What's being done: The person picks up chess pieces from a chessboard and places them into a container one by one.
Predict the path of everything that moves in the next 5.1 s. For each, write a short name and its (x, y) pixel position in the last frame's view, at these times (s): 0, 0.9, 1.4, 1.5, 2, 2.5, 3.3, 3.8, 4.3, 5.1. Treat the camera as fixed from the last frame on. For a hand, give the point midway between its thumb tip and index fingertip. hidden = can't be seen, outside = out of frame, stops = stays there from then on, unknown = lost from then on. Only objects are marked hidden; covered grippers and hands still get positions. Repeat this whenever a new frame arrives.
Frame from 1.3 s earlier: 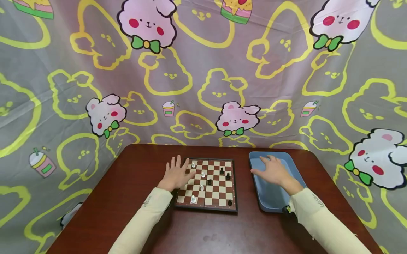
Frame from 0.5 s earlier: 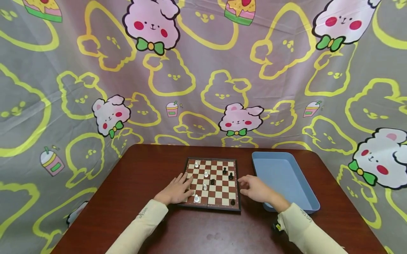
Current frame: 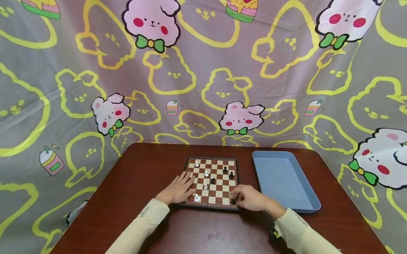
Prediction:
black chess piece: (233, 202) (232, 201) (232, 200) (232, 200) (236, 186) (243, 175) (253, 163) (260, 163) (263, 163) (256, 160)
right hand: (233, 199) (231, 203) (230, 202) (231, 200) (235, 188) (242, 178) (253, 165) (260, 163) stops

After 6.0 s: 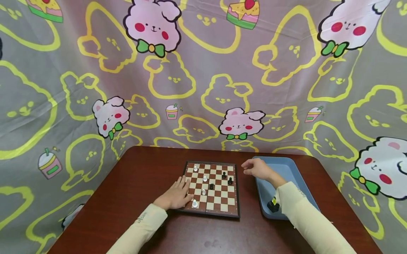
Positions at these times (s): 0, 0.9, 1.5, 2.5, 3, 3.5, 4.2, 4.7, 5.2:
black chess piece: (230, 181) (230, 181) (229, 181) (229, 181) (233, 175) (238, 170) (248, 168) (256, 168) (260, 171)
right hand: (243, 169) (231, 180) (228, 183) (228, 181) (232, 177) (237, 171) (247, 169) (255, 168) (259, 171)

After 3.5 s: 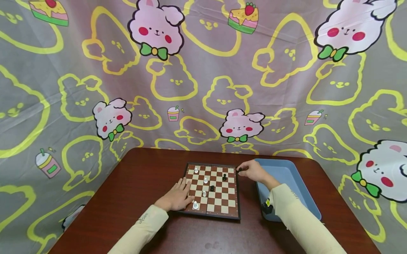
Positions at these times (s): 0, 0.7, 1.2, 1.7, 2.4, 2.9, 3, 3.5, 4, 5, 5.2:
black chess piece: (238, 171) (249, 169) (256, 169) (261, 172) (262, 174) (257, 176) stops
right hand: (238, 172) (248, 170) (255, 169) (260, 173) (262, 175) (262, 172) (260, 170) (249, 169) (232, 176) (225, 179) (224, 179)

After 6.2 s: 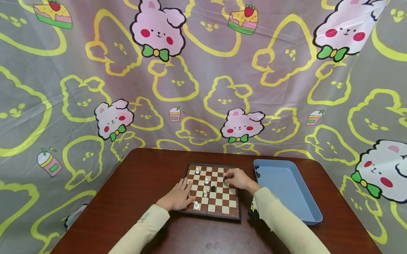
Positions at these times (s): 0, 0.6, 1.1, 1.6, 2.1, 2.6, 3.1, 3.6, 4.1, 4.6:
black chess piece: (225, 179) (225, 176) (233, 171) (244, 169) (253, 168) (260, 171) (263, 174) (261, 178) stops
right hand: (224, 181) (225, 177) (233, 172) (242, 170) (252, 169) (260, 172) (263, 175) (264, 174) (256, 173) (242, 179)

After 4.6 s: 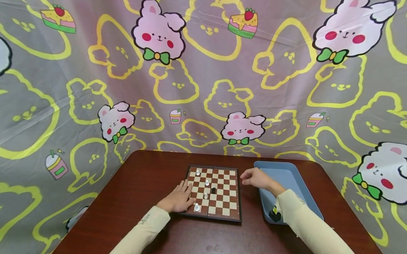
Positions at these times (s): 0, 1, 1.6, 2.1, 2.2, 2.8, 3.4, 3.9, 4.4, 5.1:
black chess piece: (214, 191) (214, 191) (213, 190) (212, 191) (213, 191) (218, 188) (228, 184) (236, 180) (245, 178) (259, 179)
right hand: (242, 181) (217, 189) (213, 191) (212, 192) (212, 193) (217, 189) (226, 184) (235, 181) (245, 177) (259, 178)

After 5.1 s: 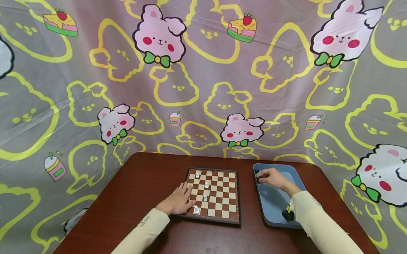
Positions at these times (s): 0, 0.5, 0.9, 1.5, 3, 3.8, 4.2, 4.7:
right hand: (258, 180) (262, 181) (263, 179) (253, 179) (215, 194) (204, 198) stops

